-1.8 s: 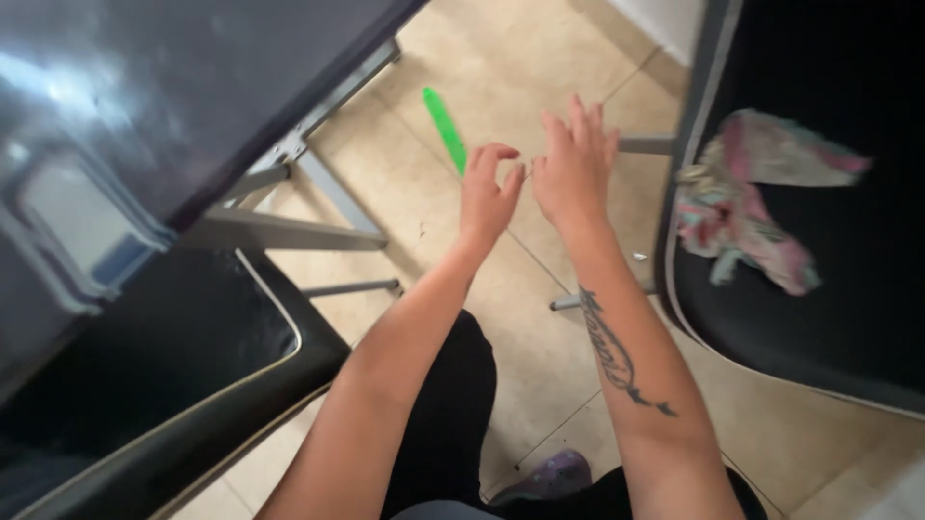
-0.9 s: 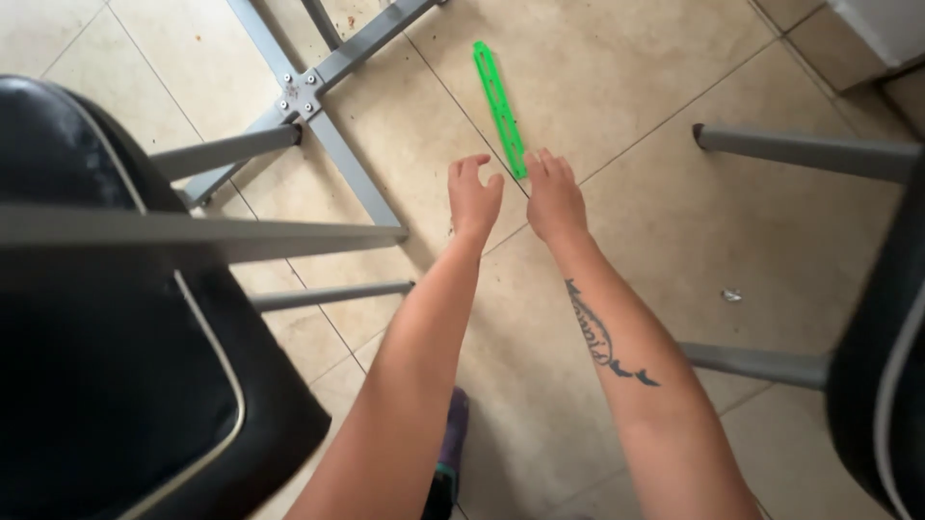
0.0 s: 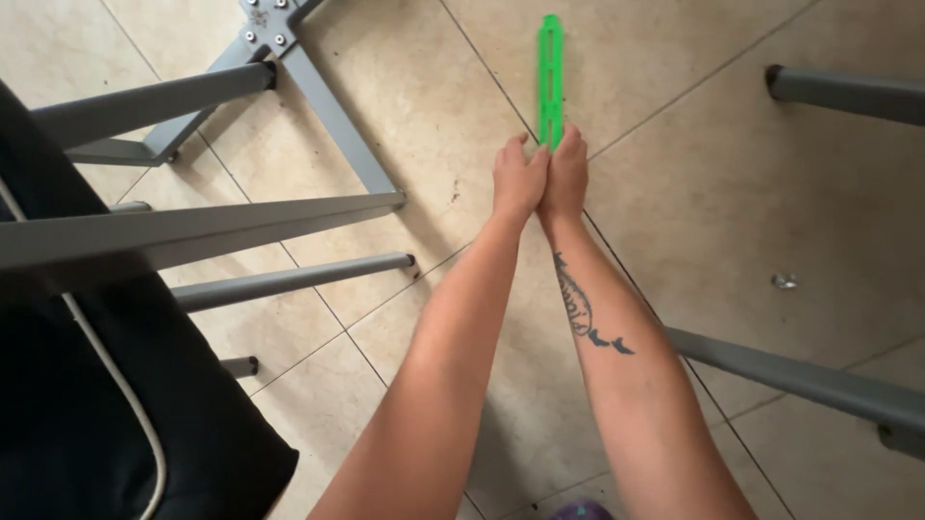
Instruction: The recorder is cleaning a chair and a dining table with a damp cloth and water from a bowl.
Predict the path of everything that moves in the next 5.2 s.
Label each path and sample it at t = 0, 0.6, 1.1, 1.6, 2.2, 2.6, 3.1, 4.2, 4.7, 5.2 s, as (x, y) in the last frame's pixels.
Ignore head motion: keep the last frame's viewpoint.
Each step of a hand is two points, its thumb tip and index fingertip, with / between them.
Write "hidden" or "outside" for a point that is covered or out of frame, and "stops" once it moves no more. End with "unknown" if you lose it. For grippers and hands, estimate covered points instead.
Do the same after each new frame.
green plastic toy track piece: (551, 87) outside outside hidden hidden hidden hidden hidden hidden hidden
left hand: (543, 149)/(523, 133) (635, 87)/(617, 82) outside/(853, 113) unknown
right hand: (543, 148)/(566, 124) (614, 112)/(659, 63) outside unknown

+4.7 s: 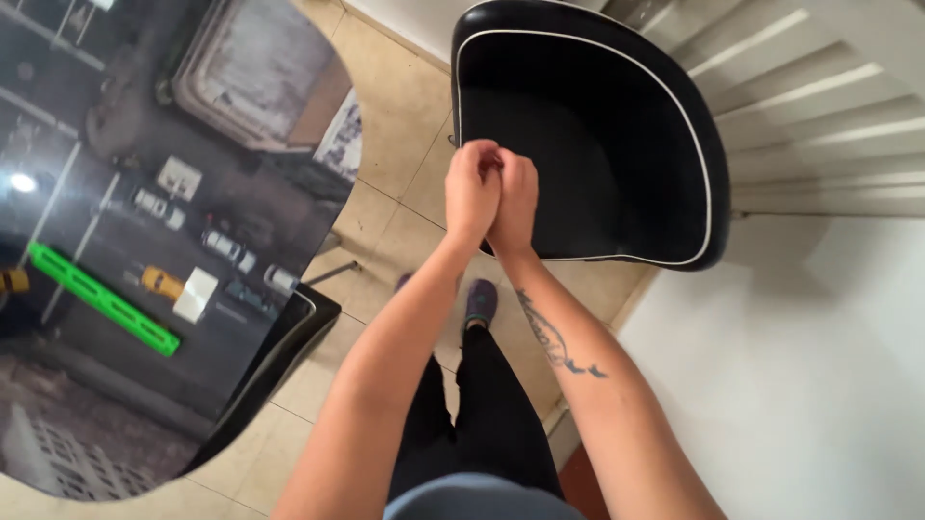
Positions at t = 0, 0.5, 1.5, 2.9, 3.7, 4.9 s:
pink, grey and teal patterned cloth: (486, 179) (498, 170) (511, 170) (146, 201) (163, 215) (195, 247)
left hand: (490, 164)/(491, 145) (507, 190)/(510, 173) (515, 168)/(506, 160) (101, 229)/(74, 225) (146, 238)/(127, 228) (759, 208)/(777, 192)
right hand: (482, 174)/(493, 154) (501, 191)/(511, 176) (507, 165)/(522, 154) (96, 241)/(74, 219) (177, 251)/(151, 221) (750, 214)/(773, 198)

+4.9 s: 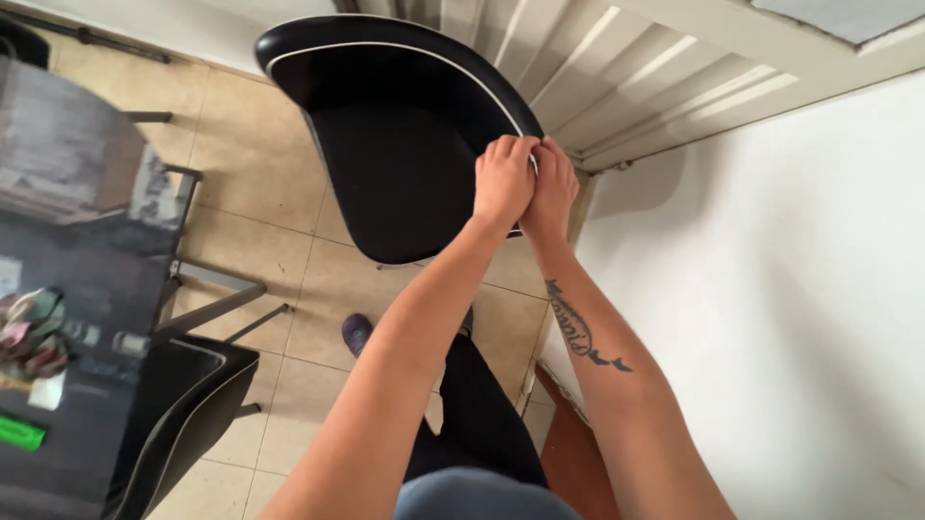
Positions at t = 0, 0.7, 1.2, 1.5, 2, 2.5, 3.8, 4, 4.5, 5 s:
black chair with white piping: (412, 142) (403, 147) (364, 157) (308, 162) (264, 210) (229, 219) (192, 230) (187, 224) (180, 226) (187, 236)
left hand: (528, 160)/(536, 142) (544, 167)/(544, 159) (488, 204)/(487, 201) (408, 212)/(406, 206) (351, 271)/(350, 266) (280, 302)/(274, 301) (197, 306)/(188, 306) (186, 301)/(181, 301) (190, 293)/(189, 295) (178, 283)/(175, 282)
right hand: (518, 168)/(533, 148) (521, 177)/(545, 159) (460, 219)/(482, 204) (402, 233)/(411, 203) (330, 249)/(307, 241) (281, 262)/(251, 265) (207, 243)/(190, 252) (187, 249)/(176, 251) (197, 269)/(157, 222) (186, 256)/(149, 225)

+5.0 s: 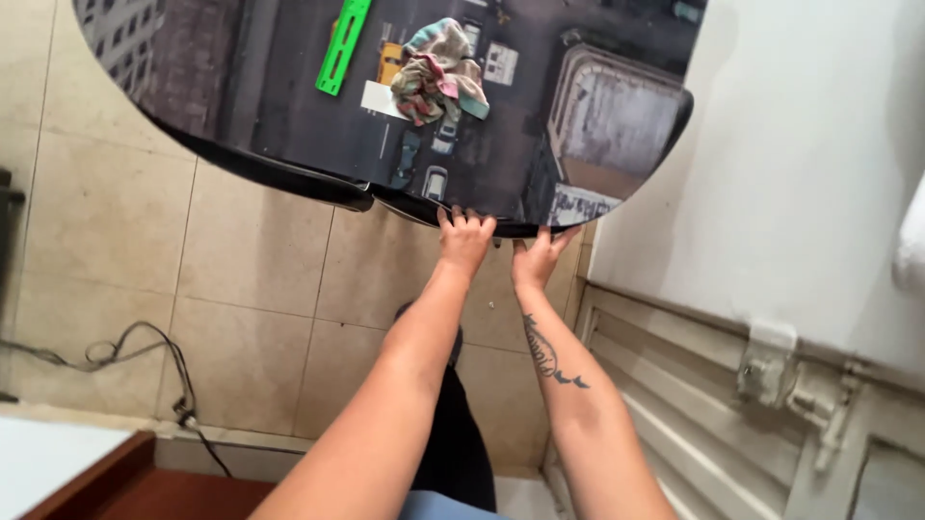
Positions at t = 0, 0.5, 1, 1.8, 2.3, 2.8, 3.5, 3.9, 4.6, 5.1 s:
pink, grey and teal patterned cloth: (438, 72) (438, 72) (438, 72) (454, 67) outside outside outside outside outside outside
black chair with white piping: (528, 228) (529, 227) (429, 220) (429, 220) (429, 220) (429, 220) (429, 220) (429, 220) (429, 220) hidden
left hand: (486, 226)/(485, 220) (489, 225)/(487, 220) (469, 200)/(463, 193) (399, 93)/(405, 70) outside outside outside outside outside outside
right hand: (514, 236)/(545, 211) (521, 231)/(553, 206) (466, 204)/(471, 189) (417, 64)/(430, 21) outside outside outside outside outside outside

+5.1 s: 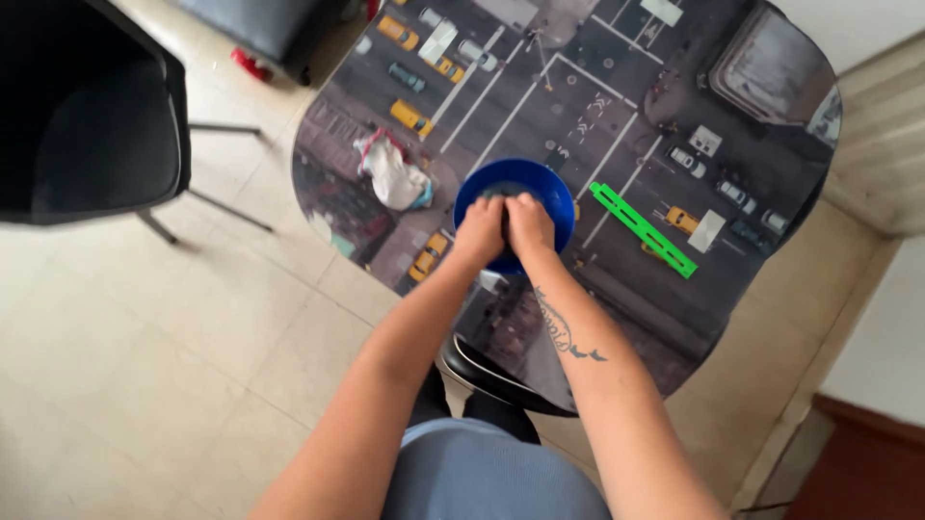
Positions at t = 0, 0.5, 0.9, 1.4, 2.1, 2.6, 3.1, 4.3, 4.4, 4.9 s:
pink, grey and teal patterned cloth: (504, 199) (510, 197) (528, 184) (505, 205) (514, 209) (521, 208) (524, 202) (524, 202) stops
left hand: (496, 226)/(503, 199) (511, 218)/(513, 195) (530, 208)/(531, 164) (498, 243)/(503, 199) (497, 218)/(498, 198) (526, 218)/(528, 194) (533, 197)/(523, 197) (524, 198)/(521, 206) (522, 199)/(521, 206) (530, 193)/(518, 194)
right hand: (507, 211)/(503, 203) (515, 206)/(515, 205) (528, 188)/(530, 173) (509, 221)/(504, 216) (540, 210)/(536, 202) (535, 205)/(525, 205) (542, 204)/(530, 206) (533, 204)/(527, 206) (533, 202)/(524, 204) (546, 188)/(549, 190)

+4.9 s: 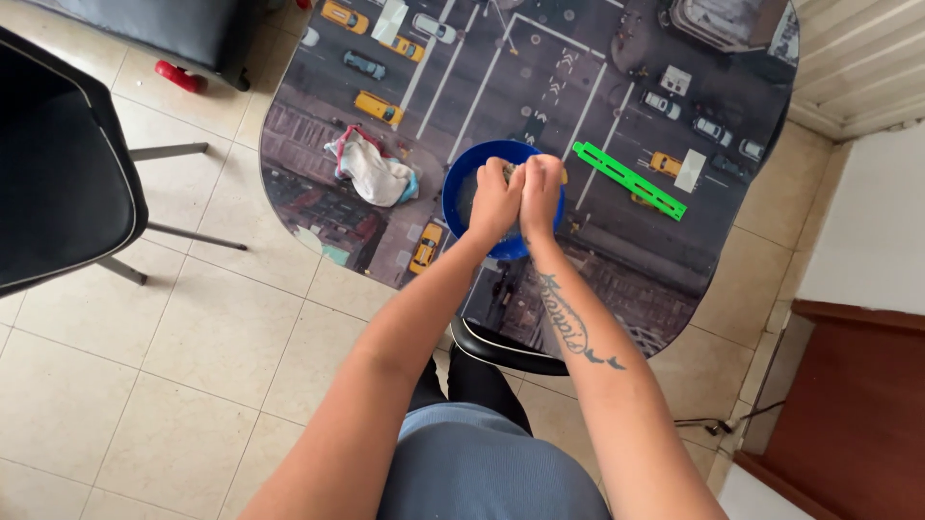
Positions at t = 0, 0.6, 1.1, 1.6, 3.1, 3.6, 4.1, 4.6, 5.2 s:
pink, grey and teal patterned cloth: (512, 172) (470, 157) (372, 191) (356, 210) hidden hidden hidden hidden hidden
black chair with white piping: (65, 159) (65, 159) (65, 159) (65, 159) (65, 159) (65, 159) outside outside outside
left hand: (521, 168)/(507, 171) (454, 152)/(450, 150) (360, 191)/(357, 191) (351, 215)/(341, 199) outside outside outside outside outside
right hand: (537, 160)/(538, 161) (477, 171)/(482, 141) (374, 193)/(372, 181) (363, 211)/(363, 202) outside outside outside outside outside

